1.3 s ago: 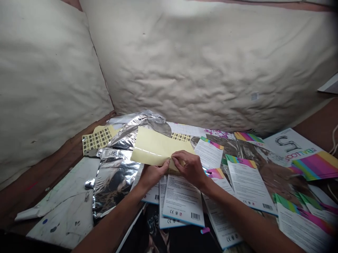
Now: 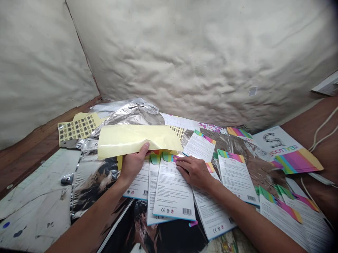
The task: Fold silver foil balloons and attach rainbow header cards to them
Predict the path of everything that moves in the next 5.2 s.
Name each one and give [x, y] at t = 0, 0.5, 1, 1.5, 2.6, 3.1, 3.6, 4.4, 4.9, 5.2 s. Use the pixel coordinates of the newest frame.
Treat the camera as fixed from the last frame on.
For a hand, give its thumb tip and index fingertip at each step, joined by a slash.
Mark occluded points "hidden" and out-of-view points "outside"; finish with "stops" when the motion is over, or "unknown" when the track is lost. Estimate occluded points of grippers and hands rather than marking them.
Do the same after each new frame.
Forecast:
yellow glossy sticker backing sheet: [138, 141] [136, 140] [121, 138] [116, 138] [182, 150] [184, 150] [187, 150] [179, 147] [225, 196] [222, 179]
rainbow header card packet: [309, 219] [309, 219] [309, 219] [309, 219] [309, 219] [309, 219] [318, 231] [232, 205] outside outside
rainbow header card packet: [212, 205] [212, 205] [218, 206] [214, 206] [188, 211] stops
rainbow header card packet: [237, 177] [237, 177] [237, 177] [237, 177] [261, 193] [270, 229] [270, 229] hidden hidden hidden
rainbow header card packet: [281, 221] [281, 221] [281, 221] [281, 221] [281, 221] [295, 241] [261, 240] stops
left hand: [149, 143]/[145, 143] [146, 140]/[142, 138] [129, 135]/[124, 133] [132, 138]/[124, 133] [187, 150]/[181, 147] unknown
right hand: [179, 167]/[175, 164] [180, 170]/[180, 171] [212, 238]/[215, 207] [204, 247]/[207, 209] [229, 209]/[232, 188] [268, 236]/[271, 217] [297, 229]/[308, 218] [225, 248]/[219, 224] [240, 165]/[227, 142] [228, 169]/[211, 141]

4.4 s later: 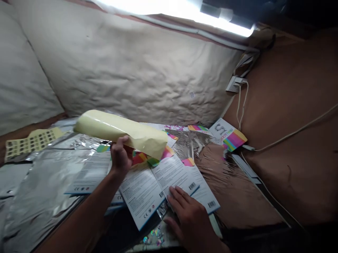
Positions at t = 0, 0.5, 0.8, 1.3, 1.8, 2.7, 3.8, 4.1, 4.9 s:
yellow glossy sticker backing sheet: [124, 134] [151, 164] [152, 150] [143, 151] [147, 159] [111, 136] [109, 137] [109, 138] [140, 135]
left hand: [130, 137]/[127, 136] [148, 146]/[151, 142] [151, 145]/[155, 142] [149, 143]/[150, 143] [151, 144]/[153, 147] [127, 133]/[127, 134] [127, 134]/[128, 134] [128, 134]/[128, 134] [141, 137]/[142, 133]
right hand: [172, 214]/[169, 197] [172, 140]/[173, 130] [157, 141]/[153, 128] [152, 144]/[147, 143] [153, 146]/[150, 145] [175, 154]/[173, 156] [162, 163]/[159, 163] [161, 165]/[157, 164] [192, 129]/[177, 135]

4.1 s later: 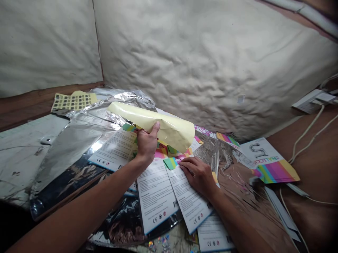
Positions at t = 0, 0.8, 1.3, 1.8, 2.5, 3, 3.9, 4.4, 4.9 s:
yellow glossy sticker backing sheet: [154, 125] [173, 131] outside outside stops
rainbow header card packet: [189, 195] [189, 195] [189, 195] [189, 195] [195, 179] [180, 184] [224, 211] [205, 197] [213, 181]
rainbow header card packet: [157, 195] [157, 195] [157, 195] [157, 195] [161, 193] [147, 204] [198, 220] [193, 216] [202, 188]
rainbow header card packet: hidden hidden hidden hidden hidden hidden [182, 167] [182, 163] [181, 149]
left hand: [160, 122]/[159, 122] [178, 132]/[177, 127] [201, 163]/[194, 150] [196, 158]/[189, 146] [171, 189]/[177, 142] [163, 176]/[180, 131] [169, 193]/[181, 163] [191, 159]/[186, 158] [181, 149]/[177, 137]
right hand: [182, 167]/[178, 164] [241, 142]/[212, 141] outside outside [198, 173]/[200, 167] [185, 178]/[181, 166] [230, 214]/[222, 201] [212, 199]/[207, 184] [225, 185]/[220, 170]

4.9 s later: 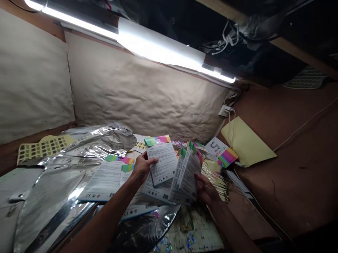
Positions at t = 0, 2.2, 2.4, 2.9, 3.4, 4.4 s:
rainbow header card packet: [188, 176] [184, 185] [184, 180] stops
rainbow header card packet: [180, 179] [178, 188] hidden hidden hidden hidden
white label strip: [151, 140] [151, 140] [151, 140] [155, 137] [157, 129] [156, 138]
left hand: [161, 159]/[157, 152] [174, 181]/[174, 163] [166, 176]/[168, 167] [156, 143]/[154, 136] [153, 129]/[156, 121] [153, 132]/[145, 118]
right hand: [195, 174]/[191, 167] [192, 185]/[194, 169] [183, 160]/[183, 155] [156, 135]/[157, 134] [158, 131]/[158, 132] [155, 129]/[156, 130]

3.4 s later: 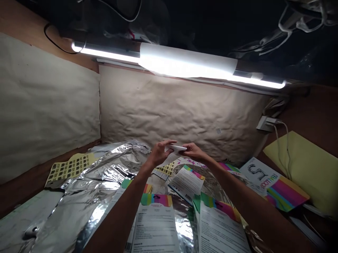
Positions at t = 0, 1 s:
white label strip: [177, 149] [175, 161]
left hand: [174, 150]/[177, 141] [173, 152]/[164, 136]

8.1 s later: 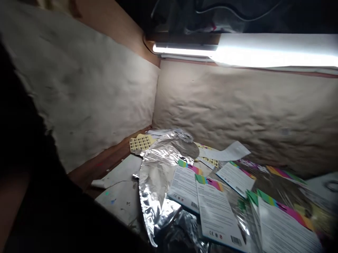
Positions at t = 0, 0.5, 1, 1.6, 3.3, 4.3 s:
long white paper strip: [158, 132] hidden hidden hidden [179, 131] [238, 138]
silver foil balloon: [161, 176] [161, 176] [161, 176] [159, 167] [159, 162] [158, 159]

